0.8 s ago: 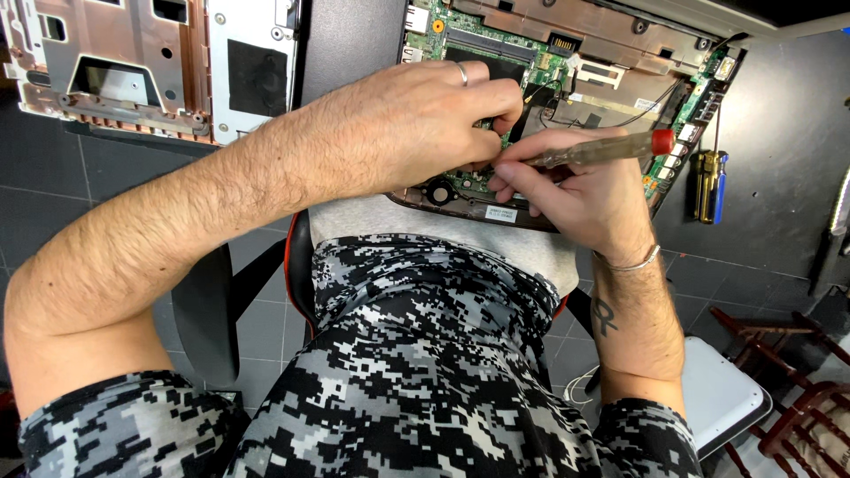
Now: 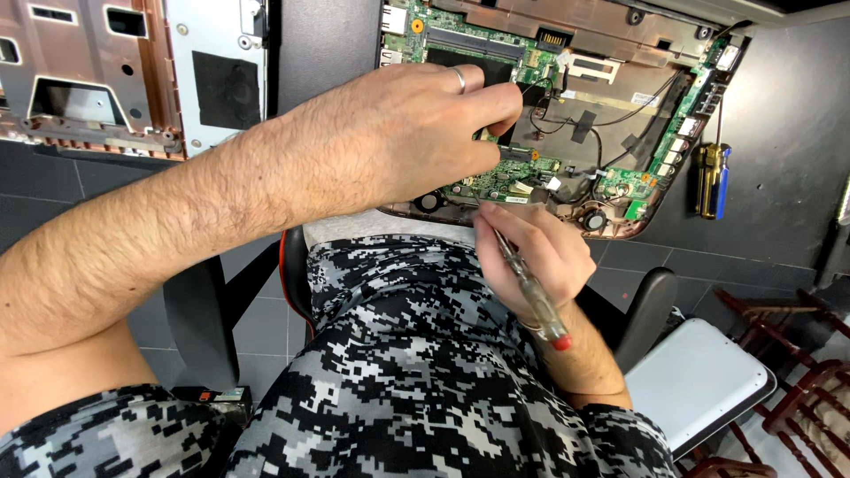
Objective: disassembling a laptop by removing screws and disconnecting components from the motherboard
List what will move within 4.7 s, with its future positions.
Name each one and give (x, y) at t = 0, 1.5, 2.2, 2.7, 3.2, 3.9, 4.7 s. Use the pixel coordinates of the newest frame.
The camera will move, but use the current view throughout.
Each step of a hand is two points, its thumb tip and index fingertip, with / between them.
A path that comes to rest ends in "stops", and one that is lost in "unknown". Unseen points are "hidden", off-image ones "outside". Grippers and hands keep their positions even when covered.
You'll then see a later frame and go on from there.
clear screwdriver with red cap: (526, 281) (499, 282) stops
left hand: (437, 138)/(436, 158) (446, 142)/(449, 158) (481, 147)/(479, 140) (469, 145)/(464, 150) (452, 145)/(442, 162) (433, 153)/(416, 161) (447, 164)/(429, 168)

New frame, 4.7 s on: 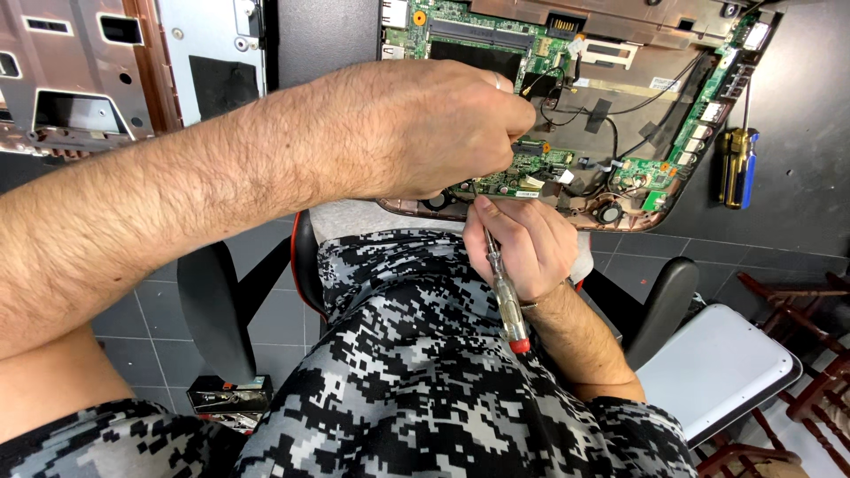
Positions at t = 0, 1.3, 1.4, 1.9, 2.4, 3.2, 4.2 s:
clear screwdriver with red cap: (501, 279) (503, 281) (503, 282) (502, 285) (507, 284) (513, 282) (539, 326)
left hand: (447, 158)/(428, 163) (502, 172)/(470, 186) (496, 173)/(461, 188) (505, 179)/(463, 193) (500, 179)/(460, 190) (493, 194)/(461, 194) (442, 459)/(473, 407)
right hand: (479, 200)/(482, 203) (486, 207)/(492, 228) (485, 210)/(492, 231) (484, 213)/(491, 232) (490, 213)/(500, 235) (488, 216)/(508, 238) (508, 273)/(524, 269)

